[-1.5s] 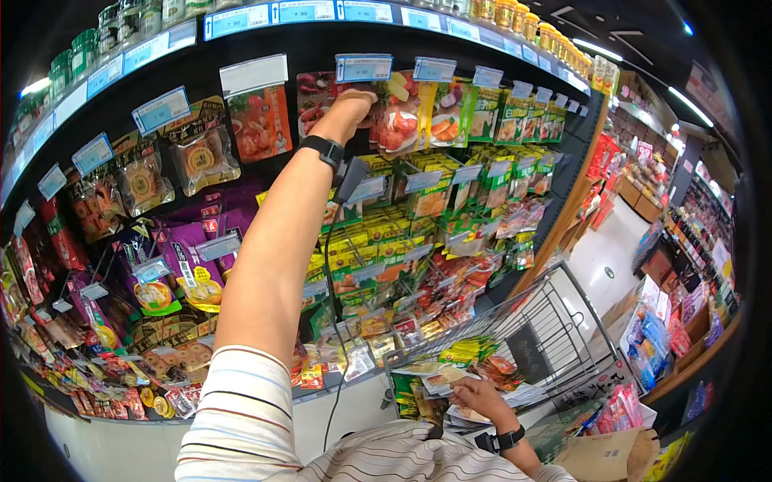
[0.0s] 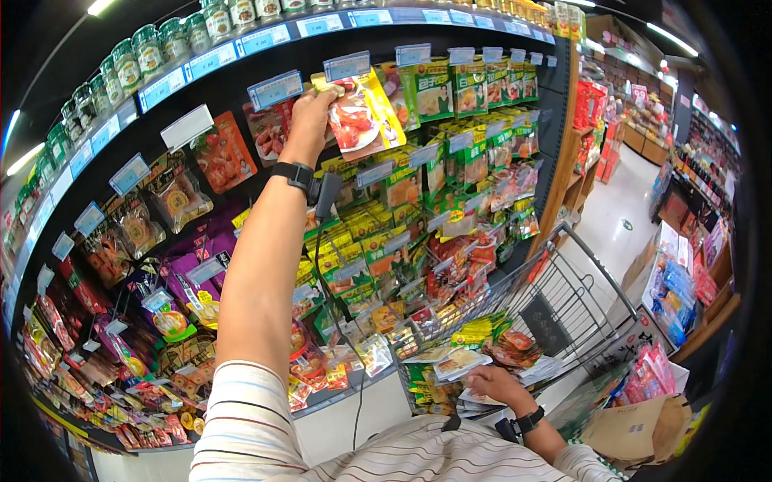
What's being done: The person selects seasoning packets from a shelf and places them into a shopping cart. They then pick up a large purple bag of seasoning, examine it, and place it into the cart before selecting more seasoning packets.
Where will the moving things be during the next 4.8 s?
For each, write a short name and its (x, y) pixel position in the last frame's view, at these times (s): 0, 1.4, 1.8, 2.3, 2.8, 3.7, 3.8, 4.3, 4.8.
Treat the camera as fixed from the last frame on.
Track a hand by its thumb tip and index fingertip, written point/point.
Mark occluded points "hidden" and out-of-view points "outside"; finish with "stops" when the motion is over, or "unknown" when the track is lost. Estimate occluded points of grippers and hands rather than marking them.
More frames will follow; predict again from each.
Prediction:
bunch of yellow and red seasoning packets: (363, 114) (386, 153) (470, 303) (485, 370) (509, 358) (567, 338) (570, 341) (560, 353) (560, 353)
left hand: (335, 89)/(337, 86) (372, 119)/(379, 119) (474, 281)/(476, 280) (478, 359)/(480, 356) (510, 372)/(516, 368) (455, 378)/(450, 375) (455, 380)/(449, 376) (456, 383)/(451, 380) (457, 389)/(451, 386)
right hand: (471, 380)/(468, 381) (478, 377)/(473, 379) (526, 324)/(521, 320) (521, 367)/(523, 363) (526, 354)/(508, 365) (582, 335)/(580, 335) (584, 336)/(582, 338) (576, 347)/(575, 349) (579, 344)/(580, 346)

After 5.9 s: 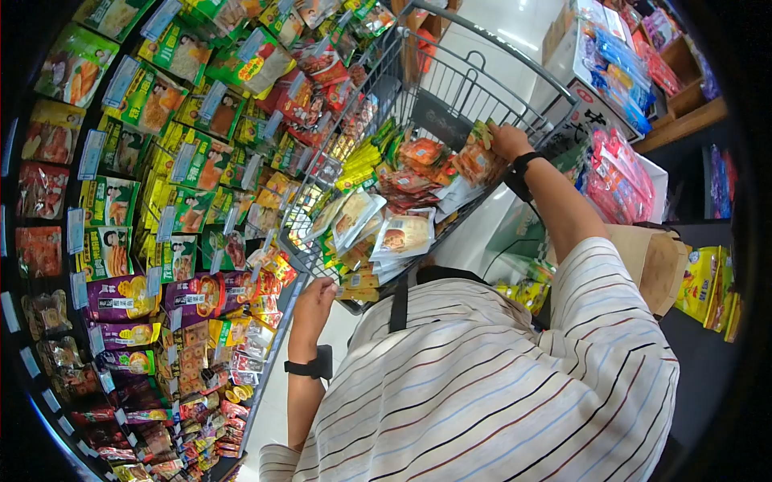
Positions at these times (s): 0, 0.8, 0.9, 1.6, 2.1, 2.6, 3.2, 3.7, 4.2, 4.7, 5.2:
bunch of light green seasoning packets: (75, 66) (75, 66) (75, 66) (75, 66) (66, 77) (77, 65) (68, 74) (71, 65) (70, 61) (70, 58) (123, 64)
left hand: (335, 287)/(330, 282) (42, 213)/(55, 194) (31, 176)/(42, 159) (64, 97)/(69, 86) (37, 102)/(56, 91) (56, 68)/(70, 69) unknown
right hand: (495, 139)/(492, 128) (402, 188)/(401, 175) (407, 196)/(405, 182) (421, 226)/(420, 221) (397, 239)/(399, 232) (404, 232)/(405, 227) (403, 230)/(405, 223) (403, 228)/(402, 224) (400, 228)/(401, 222) (398, 228)/(399, 223) (400, 217)/(402, 217)

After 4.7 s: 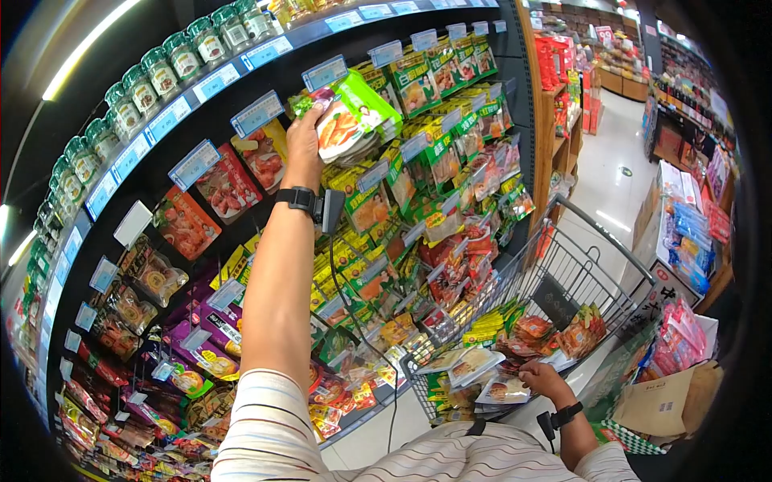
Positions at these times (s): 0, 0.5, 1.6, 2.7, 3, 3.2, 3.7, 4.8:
bunch of light green seasoning packets: (351, 118) (403, 168) (528, 323) (535, 299) (542, 313) (543, 316) (530, 307) (531, 311)
left hand: (319, 105)/(325, 106) (389, 145)/(396, 150) (526, 357)/(528, 337) (464, 401)/(461, 398) (458, 407)/(456, 405) (458, 407)/(456, 405) (463, 405)/(460, 403) (459, 419)/(454, 415)
right hand: (522, 375)/(522, 373) (531, 365)/(530, 366) (542, 331)/(542, 334) (550, 297)/(554, 301) (560, 317)/(562, 315) (559, 309)/(562, 313) (545, 304)/(549, 302) (548, 303)/(553, 303)

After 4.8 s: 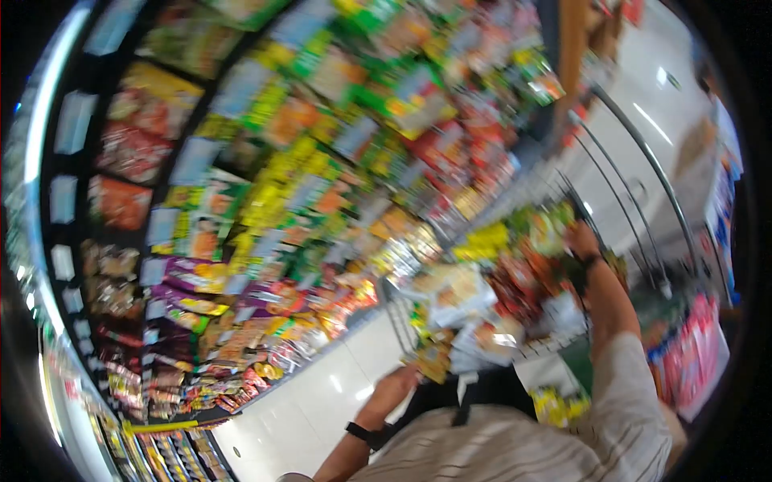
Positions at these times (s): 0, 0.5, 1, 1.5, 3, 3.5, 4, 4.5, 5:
left hand: (417, 378)/(416, 368) (396, 359)/(397, 347) (323, 341)/(330, 329) (219, 306)/(222, 277) (267, 306)/(275, 283) (279, 317)/(287, 301) (280, 315)/(286, 301) (252, 298)/(254, 289) (247, 286)/(245, 277)
right hand: (566, 229)/(573, 229) (553, 237)/(551, 243) (456, 327)/(457, 323) (456, 343)/(459, 339) (415, 365)/(421, 364) (411, 342)/(417, 339) (408, 338)/(411, 334) (413, 340)/(416, 337) (407, 344)/(412, 341)

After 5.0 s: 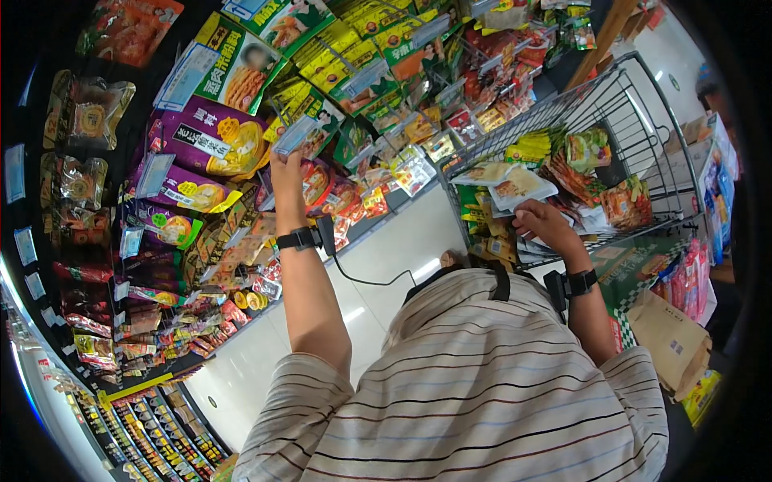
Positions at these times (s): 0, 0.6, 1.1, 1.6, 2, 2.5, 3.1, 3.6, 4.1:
left hand: (298, 148)/(288, 142) (282, 150)/(274, 144) (270, 148)/(259, 131) (272, 128)/(266, 111) (290, 124)/(271, 105) (282, 131)/(277, 119) (272, 141)/(271, 121) (260, 141)/(259, 135) (254, 155)/(253, 147)
right hand: (521, 214)/(516, 215) (512, 221)/(509, 224) (495, 222)/(491, 224) (496, 235)/(493, 236) (504, 234)/(500, 235) (492, 225)/(490, 227) (424, 212)/(421, 213) (428, 229)/(425, 228) (433, 234)/(431, 233)

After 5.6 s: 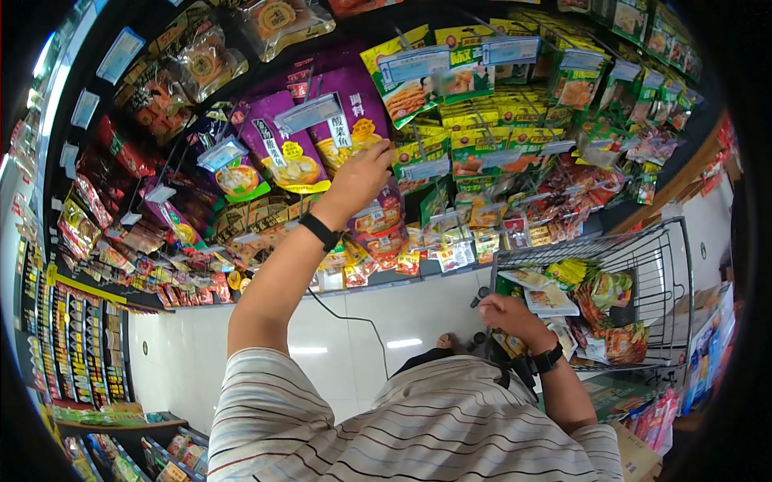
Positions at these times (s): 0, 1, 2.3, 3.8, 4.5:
left hand: (386, 171)/(392, 152) (339, 192)/(333, 170) (328, 178)/(313, 151) (318, 197)/(310, 176) (313, 198)/(308, 180)
right hand: (484, 309)/(483, 311) (513, 344)/(507, 342) (359, 139)/(370, 127) (346, 143)/(358, 140) (357, 131)/(361, 140)

